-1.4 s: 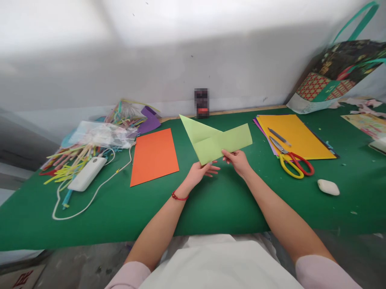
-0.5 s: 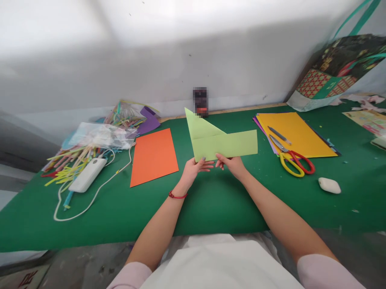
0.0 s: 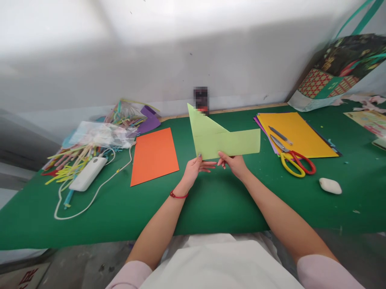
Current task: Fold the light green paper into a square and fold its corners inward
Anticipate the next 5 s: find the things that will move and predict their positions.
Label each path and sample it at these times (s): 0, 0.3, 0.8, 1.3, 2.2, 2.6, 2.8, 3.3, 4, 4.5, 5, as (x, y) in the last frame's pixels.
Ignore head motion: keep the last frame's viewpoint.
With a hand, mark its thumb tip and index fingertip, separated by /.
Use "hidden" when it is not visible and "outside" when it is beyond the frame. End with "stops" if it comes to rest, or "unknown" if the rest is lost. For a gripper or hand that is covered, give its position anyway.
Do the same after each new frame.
light green paper: (218, 141) (213, 145) (216, 147) (212, 146) (219, 142) (205, 145) (207, 147) (206, 144) (209, 146) stops
left hand: (203, 152)/(211, 163) (211, 160)/(212, 159) (215, 164)/(213, 160) (214, 164)/(213, 159) (195, 149)/(210, 152) (207, 156)/(210, 156) (203, 155)/(202, 154) (198, 153)/(200, 151) (202, 154)/(204, 151) (206, 156)/(205, 152) (213, 162)/(215, 158)
right hand: (218, 153)/(219, 162) (213, 159)/(219, 168) (213, 162)/(219, 170) (234, 141)/(236, 160) (241, 136)/(240, 144) (246, 134)/(235, 139) (235, 139)/(224, 139) (227, 145)/(226, 142) (227, 147)/(225, 141) (232, 146)/(220, 143) (226, 149)/(224, 151)

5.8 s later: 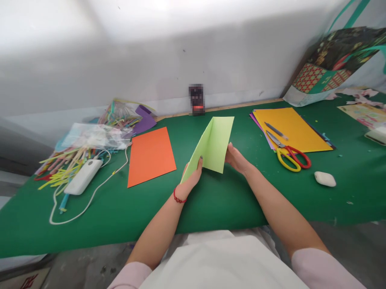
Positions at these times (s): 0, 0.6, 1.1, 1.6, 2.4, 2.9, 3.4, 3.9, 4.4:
light green paper: (211, 144) (202, 144) (202, 143) (201, 144) (213, 154) (216, 180) (213, 175) (215, 188) (219, 185)
left hand: (202, 159)/(202, 163) (198, 152)/(200, 147) (198, 152)/(199, 145) (199, 153)/(198, 145) (202, 161)/(206, 154) (201, 177)/(204, 172) (200, 165)/(204, 167) (206, 178)/(208, 173) (209, 177)/(212, 171)
right hand: (226, 143)/(212, 142) (222, 148)/(219, 143) (222, 147)/(219, 142) (221, 147)/(219, 142) (253, 126)/(238, 125) (228, 160)/(219, 153) (229, 173)/(231, 175) (222, 159)/(223, 165) (216, 161)/(225, 163)

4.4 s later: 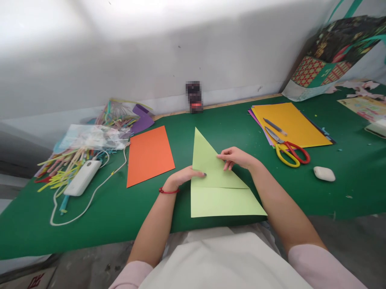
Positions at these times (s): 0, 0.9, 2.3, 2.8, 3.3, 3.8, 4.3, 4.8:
light green paper: (217, 183) (219, 190) (219, 181) (220, 180) (220, 179) (220, 181) (220, 182) (224, 204)
left hand: (207, 175)/(210, 168) (209, 180)/(213, 174) (209, 172)/(212, 166) (209, 173)/(212, 166) (209, 172)/(212, 166) (208, 173)/(212, 167) (209, 173)/(212, 167) (210, 186)/(215, 181)
right hand: (214, 159)/(223, 160) (214, 156)/(217, 160) (218, 156)/(225, 160) (222, 162)/(226, 160) (221, 159)/(224, 159) (222, 160)/(215, 154) (222, 160)/(216, 156) (219, 152)/(216, 154)

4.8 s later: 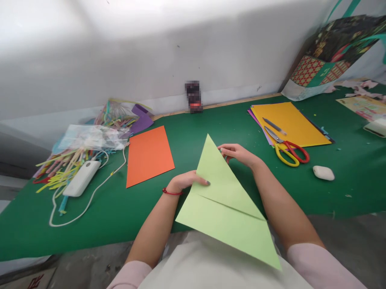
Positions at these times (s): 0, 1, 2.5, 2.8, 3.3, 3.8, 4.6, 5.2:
light green paper: (224, 204) (225, 211) (211, 160) (205, 153) (203, 154) (204, 154) (202, 155) (209, 176)
scissors with red and yellow handles: (286, 147) (286, 147) (286, 147) (286, 147) (286, 147) (280, 148) (283, 138) (232, 136)
left hand: (210, 186)/(215, 180) (213, 194)/(217, 190) (198, 151)/(197, 156) (190, 147)/(190, 151) (187, 150)/(189, 151) (187, 149)/(189, 152) (188, 150)/(189, 150) (191, 156)/(193, 158)
right hand: (219, 151)/(216, 154) (214, 149)/(222, 156) (225, 155)/(227, 157) (233, 141)/(231, 143) (253, 143)/(248, 141) (283, 154)/(282, 145) (280, 146)/(288, 131) (219, 140)/(225, 134)

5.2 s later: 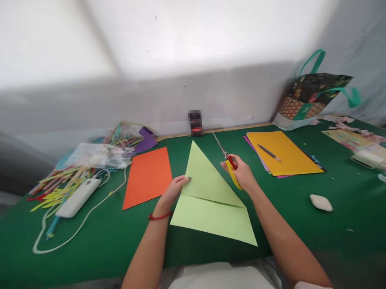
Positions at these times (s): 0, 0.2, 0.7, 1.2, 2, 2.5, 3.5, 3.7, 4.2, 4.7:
light green paper: (209, 201) (202, 200) (208, 171) (206, 170) (201, 178) (197, 157) (195, 153) (188, 148) (218, 152) (209, 154)
scissors with red and yellow handles: (230, 164) (212, 170) (229, 163) (227, 166) (223, 161) (228, 168) (237, 164) (233, 165) (233, 173) (225, 176)
left hand: (192, 178)/(194, 181) (188, 176)/(188, 180) (176, 164)/(193, 167) (175, 163)/(187, 165) (181, 169)/(186, 170) (192, 171)/(192, 170) (180, 169)/(180, 172) (175, 166)/(177, 168) (190, 173)/(194, 166) (192, 170)/(197, 169)
right hand: (219, 165)/(225, 159) (206, 173)/(210, 167) (219, 164)/(226, 159) (217, 166)/(222, 162) (218, 160)/(219, 164) (214, 165)/(221, 162) (233, 155)/(229, 157) (225, 159)/(227, 158) (223, 161)/(228, 163) (214, 165)/(220, 169)

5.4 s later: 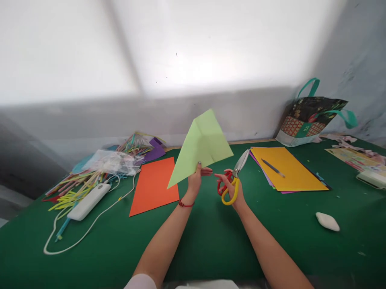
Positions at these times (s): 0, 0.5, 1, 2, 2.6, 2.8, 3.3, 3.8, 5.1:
light green paper: (201, 147) (188, 139) (202, 147) (204, 140) (207, 141) (206, 142) (206, 142) (206, 143) (215, 147)
scissors with red and yellow handles: (233, 179) (215, 189) (222, 186) (222, 186) (223, 185) (224, 185) (224, 185) (223, 184) (227, 183)
left hand: (202, 160)/(210, 170) (189, 156)/(199, 165) (203, 163)/(208, 170) (201, 163)/(208, 167) (203, 164)/(211, 169) (203, 163)/(211, 169) (203, 164)/(211, 169) (203, 164)/(211, 170) (209, 168)/(217, 175)
right hand: (222, 174)/(224, 172) (207, 188)/(206, 184) (213, 181)/(211, 181) (214, 182)/(211, 180) (215, 180)/(212, 180) (216, 181)/(213, 182) (216, 181)/(213, 184) (214, 181)/(214, 186) (218, 180)/(216, 179)

